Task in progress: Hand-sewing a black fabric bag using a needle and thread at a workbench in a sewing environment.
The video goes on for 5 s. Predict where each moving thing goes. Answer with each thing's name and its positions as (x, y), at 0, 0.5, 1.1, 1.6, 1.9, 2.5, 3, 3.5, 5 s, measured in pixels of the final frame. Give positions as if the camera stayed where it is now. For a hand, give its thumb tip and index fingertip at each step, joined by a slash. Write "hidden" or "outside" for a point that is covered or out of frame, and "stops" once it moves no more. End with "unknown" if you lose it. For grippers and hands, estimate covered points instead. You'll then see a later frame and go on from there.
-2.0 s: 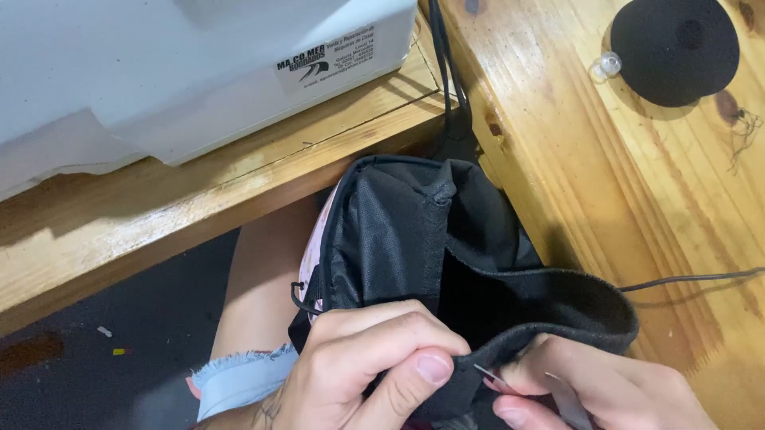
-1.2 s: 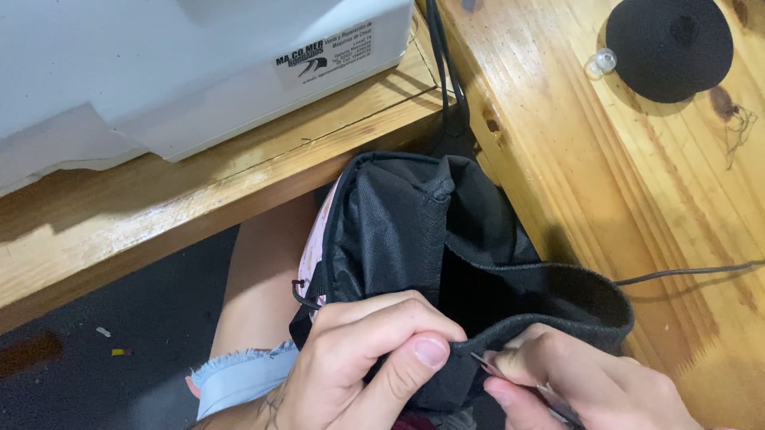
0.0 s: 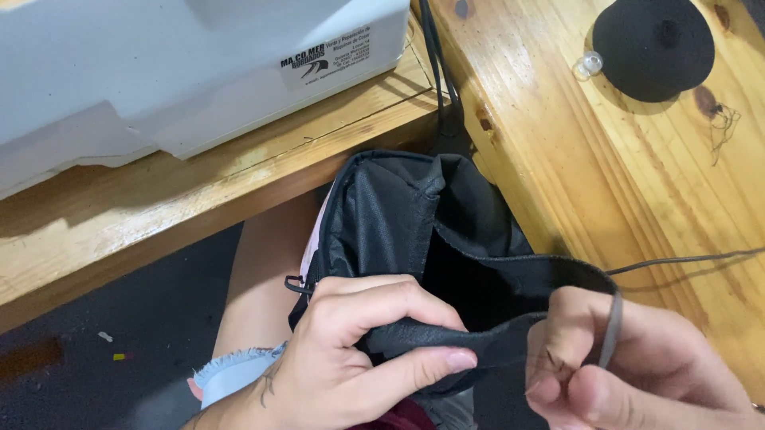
black fabric bag with pink panel: (436, 269) (442, 274) (443, 268) (443, 268) (445, 267) (444, 268) (445, 268) (439, 274) (452, 274)
metal scissors: (598, 364) (578, 375) (563, 393) (555, 389) (558, 386) (557, 387) (556, 384) (593, 369) (579, 379)
left hand: (470, 357)/(462, 338) (440, 307)/(455, 318) (446, 315)/(465, 326) (453, 327)/(479, 320) (453, 328)/(479, 319) (454, 325)/(479, 318) (456, 327)/(481, 319) (435, 313)/(456, 319) (460, 323)/(485, 327)
right hand: (579, 384)/(557, 399) (516, 357)/(539, 376) (508, 378)/(536, 388) (503, 374)/(527, 385) (507, 374)/(526, 380) (507, 370)/(527, 382) (504, 364)/(519, 365) (536, 350)/(551, 361) (487, 365)/(497, 333)

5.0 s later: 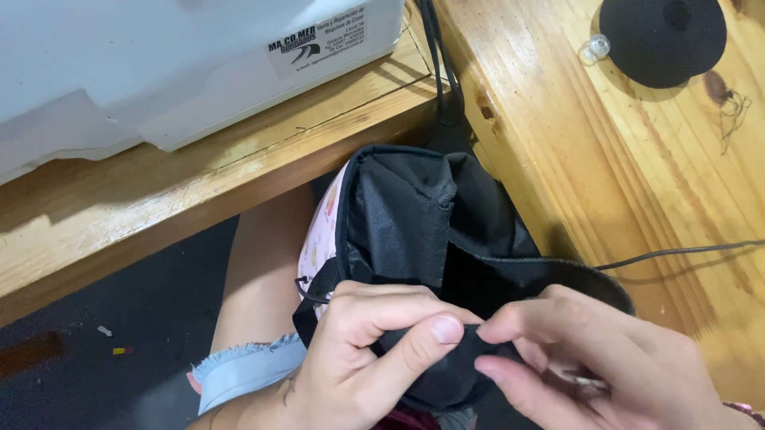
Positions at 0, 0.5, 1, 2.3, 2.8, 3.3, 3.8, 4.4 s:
black fabric bag with pink panel: (448, 272) (440, 288) (487, 285) (473, 304) (426, 311) (354, 271) (331, 279) (338, 272)
metal scissors: (580, 380) (702, 351) outside (705, 376) (628, 389) (573, 359) (539, 328) (538, 304)
left hand: (456, 324)/(482, 327) (442, 320)/(470, 338) (430, 322)/(446, 334) (369, 367)/(463, 394) (417, 356)/(445, 331) (432, 317)/(454, 309) (351, 272)/(375, 254) (367, 321)/(372, 327)
right hand: (484, 364)/(495, 332) (600, 285)/(604, 301) outside (547, 365)/(545, 354) (495, 374)/(486, 350) (446, 386)/(441, 303) (425, 338)/(422, 312) (466, 310)/(444, 302)

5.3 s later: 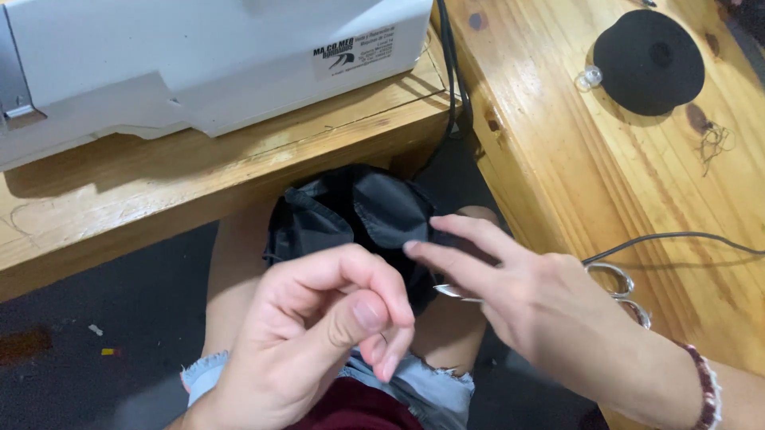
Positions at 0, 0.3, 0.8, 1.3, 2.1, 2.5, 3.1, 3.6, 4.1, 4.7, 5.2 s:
black fabric bag with pink panel: (356, 239) (352, 245) (358, 257) (368, 256) (335, 253) (316, 254) (322, 248) (317, 252) (315, 256) stops
metal scissors: (550, 296) (545, 300) (568, 309) (560, 280) (534, 330) (533, 334) (505, 344) (501, 346) (490, 352) (495, 352) (498, 351)
left hand: (381, 302)/(404, 315) (390, 313)/(409, 308) (371, 303)/(362, 293) (348, 270)/(276, 298) (327, 315)/(238, 310) (342, 343)/(255, 320) (309, 257)/(247, 285) (300, 262)/(252, 282) (321, 317)/(297, 335) (298, 305)/(316, 326) (324, 305)/(283, 329)
right hand: (471, 291)/(415, 250) (448, 309)/(446, 297) (450, 319)/(483, 316) (500, 267)/(515, 298) (493, 335)/(461, 332) (434, 359)/(445, 348) (434, 347)/(431, 336) (431, 349)/(425, 336) (425, 355)/(413, 341) stops

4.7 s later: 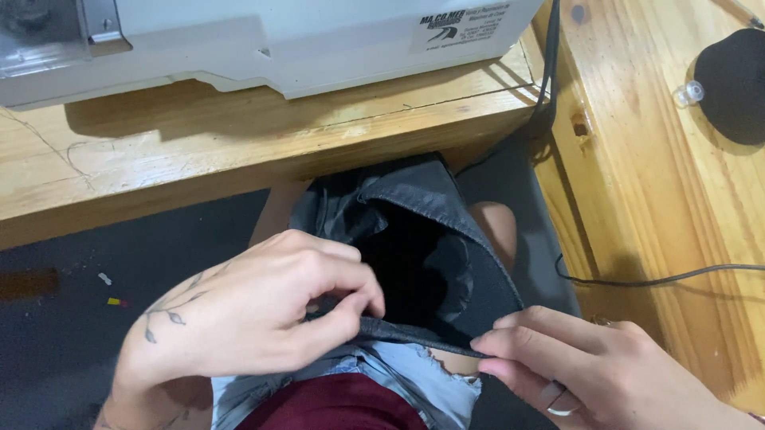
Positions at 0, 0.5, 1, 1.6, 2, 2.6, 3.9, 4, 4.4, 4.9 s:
black fabric bag with pink panel: (404, 253) (404, 253) (401, 254) (402, 250) (400, 249) (396, 243) (417, 238) (416, 238) (417, 239) (424, 240)
metal scissors: (571, 380) (575, 380) (575, 379) (574, 383) (593, 370) (541, 367) (524, 362) (522, 357) (527, 349) (543, 350)
left hand: (365, 297)/(373, 320) (391, 302)/(343, 320) (392, 305)/(396, 342) (428, 332)/(435, 323) (440, 329)/(416, 342) (438, 324)/(422, 342) (461, 313)/(450, 319) (463, 314)/(452, 325) (464, 322)/(455, 323) (462, 330)/(455, 305)
right hand: (491, 370)/(477, 353) (491, 367)/(478, 352) (488, 372)/(492, 367) (495, 357)/(494, 350) (551, 361)/(533, 378) (487, 374)/(511, 376) (475, 355)/(483, 351) (474, 354)/(484, 347) (470, 344)/(488, 342) (478, 345)/(494, 309)

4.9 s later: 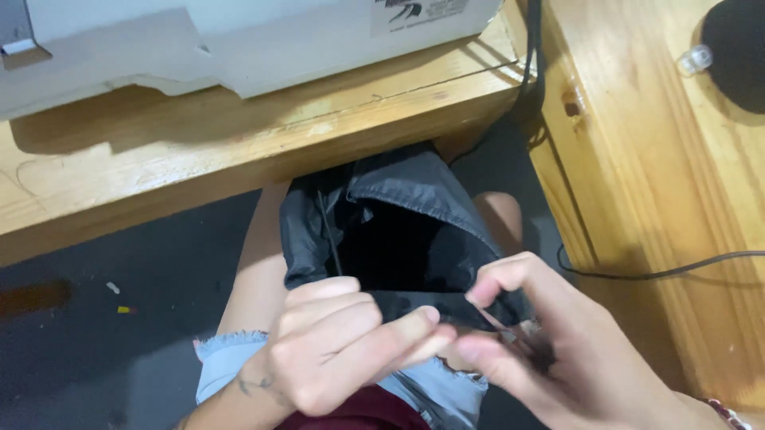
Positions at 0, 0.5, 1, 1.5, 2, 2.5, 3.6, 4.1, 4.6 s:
black fabric bag with pink panel: (394, 239) (397, 260) (397, 260) (397, 260) (416, 248) (424, 253) (392, 245) (401, 265) (453, 276)
metal scissors: (535, 349) (584, 402) outside outside outside (743, 418) (557, 351) (628, 391) (699, 405)
short black thread scrap: hidden hidden (532, 421) outside outside hidden hidden hidden hidden
right hand: (466, 346)/(482, 306) (481, 377)/(471, 338) (563, 384)/(570, 389) outside outside (575, 365)/(563, 281) (468, 332)/(452, 321) (520, 353)/(487, 358) outside

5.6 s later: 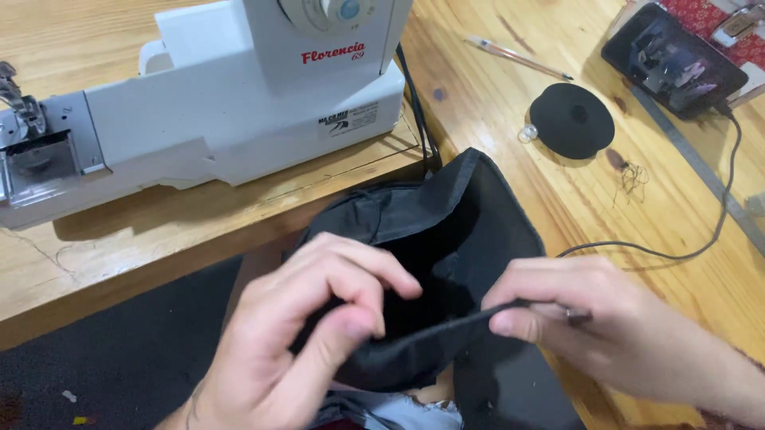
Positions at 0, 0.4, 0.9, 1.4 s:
metal scissors: (574, 314) (572, 340) (595, 351) (581, 372)
left hand: (364, 315)/(374, 335) outside (444, 354)/(423, 335) (407, 325)/(383, 360)
right hand: (491, 320)/(494, 330) (480, 336)/(472, 334) (504, 346)/(498, 344) (530, 398)/(485, 355)

